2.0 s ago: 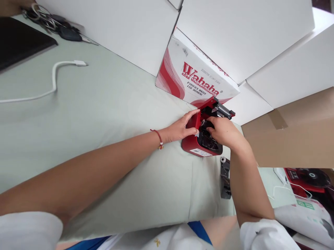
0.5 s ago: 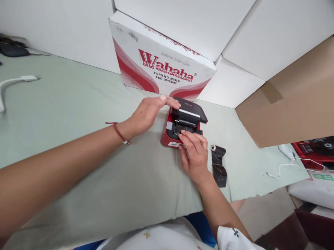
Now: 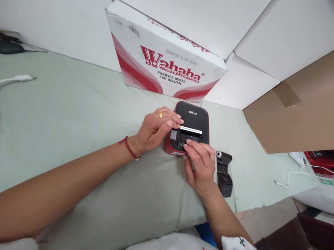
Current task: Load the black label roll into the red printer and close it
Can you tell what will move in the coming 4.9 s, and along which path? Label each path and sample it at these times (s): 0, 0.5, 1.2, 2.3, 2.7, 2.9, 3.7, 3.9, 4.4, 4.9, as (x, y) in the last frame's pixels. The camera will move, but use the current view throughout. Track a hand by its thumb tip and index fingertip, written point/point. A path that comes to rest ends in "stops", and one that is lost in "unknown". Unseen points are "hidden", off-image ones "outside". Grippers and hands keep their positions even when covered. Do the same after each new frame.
black label roll: (189, 140) (188, 141) (180, 135) (201, 174) (196, 185) stops
black label roll: (224, 172) (224, 172) (224, 172) (224, 172) (225, 171) (224, 172) (192, 140) (192, 133) (184, 134) (187, 133)
left hand: (174, 121)/(180, 132) (179, 134)/(176, 96) (179, 133)/(181, 104) (176, 131)/(182, 105) (176, 132)/(182, 105) (176, 131)/(182, 105) (177, 131)/(182, 106) (177, 132)/(182, 106) (176, 132)/(181, 107) (177, 81)/(186, 79)
right hand: (189, 156)/(182, 143) (189, 155)/(182, 144) (197, 126)/(192, 124) (209, 162)/(209, 157) (225, 157)/(220, 151) (224, 160)/(219, 153) (190, 125)/(186, 120) (188, 122)/(183, 118) (188, 157)/(186, 144) (188, 155)/(183, 140)

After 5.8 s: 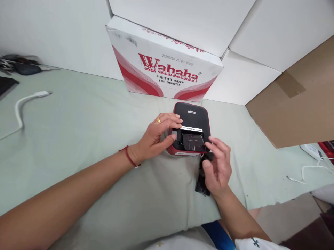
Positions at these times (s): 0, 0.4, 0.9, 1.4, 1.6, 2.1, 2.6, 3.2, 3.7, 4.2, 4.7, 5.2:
red label printer with black lid: (190, 130) (187, 131) (179, 119) (178, 119) (177, 120) (179, 118) (176, 119) (178, 118) (178, 119) (176, 119) (176, 118) (179, 116)
black label roll: (202, 177) (202, 177) (202, 177) (202, 177) (202, 177) (202, 177) (202, 177) (202, 177) (200, 152) (183, 116) (167, 122) (178, 118)
black label roll: (193, 142) (193, 142) (193, 142) (183, 129) (179, 123) (181, 121) (185, 114) (223, 160) (220, 162) stops
left hand: (176, 137)/(182, 131) (179, 132)/(175, 106) (171, 123)/(166, 97) (170, 123)/(164, 90) (170, 122)/(163, 90) (169, 121)/(167, 97) (168, 122)/(167, 97) (167, 122)/(168, 97) (169, 122)/(168, 97) (169, 122)/(168, 97) (169, 121)/(167, 96) (161, 99)/(159, 82)
right hand: (204, 160)/(204, 143) (203, 125)/(203, 113) (187, 116)/(192, 103) (185, 149)/(176, 145) (185, 149)/(176, 146) (184, 114)/(179, 114) (184, 113)/(183, 109) (220, 144)/(220, 141) (206, 145)/(201, 141) (179, 111)/(175, 107) (182, 129)/(175, 117) (181, 141)/(172, 127)

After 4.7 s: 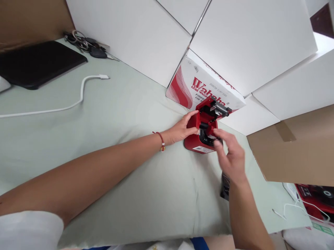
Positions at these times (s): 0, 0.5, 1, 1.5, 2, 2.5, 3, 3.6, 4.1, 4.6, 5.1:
red label printer with black lid: (204, 130) (207, 129) (211, 132) (209, 129) (206, 132) (204, 131) (205, 130) (204, 130) (205, 129) (205, 129) (203, 132)
black label roll: (206, 133) (208, 131) (208, 137) (212, 136) (210, 136) (207, 131) (222, 131) (240, 192) (212, 196) stops
black label roll: (225, 186) (225, 186) (225, 186) (225, 186) (225, 186) (225, 186) (225, 186) (225, 186) (226, 175) (239, 175) (211, 136)
left hand: (199, 131)/(200, 110) (198, 112)/(198, 98) (208, 113)/(207, 126) (200, 132)/(201, 128) (198, 132)/(200, 108) stops
right hand: (214, 141)/(212, 130) (202, 150)/(202, 136) (201, 152)/(201, 137) (203, 152)/(207, 137) (203, 152)/(205, 137) (206, 127)/(202, 123) (225, 135)/(222, 126) (246, 191)/(231, 179) (230, 162)/(228, 158) (242, 171)/(234, 165) (206, 127)/(201, 123)

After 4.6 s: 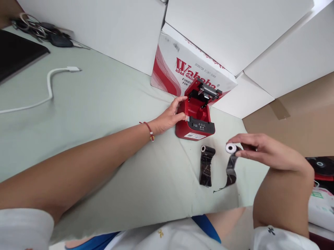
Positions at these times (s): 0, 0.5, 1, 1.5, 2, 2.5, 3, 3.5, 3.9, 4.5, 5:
red label printer with black lid: (195, 116) (194, 120) (194, 117) (198, 118) (202, 119) (201, 117) (201, 120) (200, 119) (199, 117) (197, 120) (193, 118)
black label roll: (233, 157) (202, 123) (194, 119) (198, 118) (199, 124) (201, 125) (201, 127) (199, 128) (196, 119) (198, 121) (213, 122)
left hand: (188, 118)/(188, 99) (189, 119)/(188, 97) (188, 119)/(189, 97) (187, 100)/(185, 81) (190, 94)/(196, 106) (191, 114)/(190, 117) (190, 113)/(188, 118) (190, 120)/(188, 87) (190, 121)/(187, 93) (186, 120)/(188, 97) (187, 120)/(188, 97)
right hand: (233, 153)/(226, 148) (198, 114)/(192, 110) (204, 119)/(199, 115) (198, 139)/(198, 124) (197, 140)/(196, 125) (199, 140)/(202, 125) (203, 147)/(200, 133) (201, 149)/(198, 135) (202, 149)/(196, 143) (196, 117)/(193, 114) (219, 117)/(218, 115)

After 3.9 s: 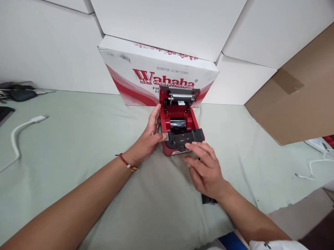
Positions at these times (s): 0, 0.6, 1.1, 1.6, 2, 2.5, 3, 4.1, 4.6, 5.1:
black label roll: (209, 199) (209, 199) (209, 199) (209, 199) (202, 187) (176, 128) (175, 128) (183, 130) (185, 139) (184, 143)
black label roll: (179, 130) (186, 129) (193, 133) (229, 175) stops
left hand: (170, 136)/(161, 102) (169, 134)/(166, 106) (170, 133)/(166, 105) (169, 132)/(166, 105) (169, 132)/(167, 105) (171, 132)/(166, 104) (170, 132)/(166, 104) (160, 82)/(171, 86) (167, 128)/(177, 130) (172, 133)/(162, 98)
right hand: (193, 165)/(182, 162) (183, 124)/(180, 121) (199, 125)/(200, 119) (215, 149)/(212, 147) (209, 166)/(200, 164) (186, 120)/(182, 116) (180, 120)/(173, 115) (188, 154)/(177, 144) (191, 155)/(179, 147) (191, 156)/(179, 147)

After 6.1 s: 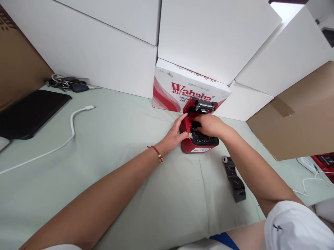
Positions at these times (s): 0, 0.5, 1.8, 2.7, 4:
black label roll: (198, 131) (218, 128) (214, 185) stops
black label roll: (233, 178) (233, 178) (216, 143) (198, 133) (203, 140)
left hand: (190, 135)/(188, 113) (190, 134)/(189, 112) (190, 134)/(184, 109) (190, 133)/(186, 111) (192, 125)/(194, 129)
right hand: (198, 128)/(194, 124) (221, 134)/(216, 130) (216, 134)/(208, 130) (207, 135)/(202, 131) (207, 154)/(206, 139)

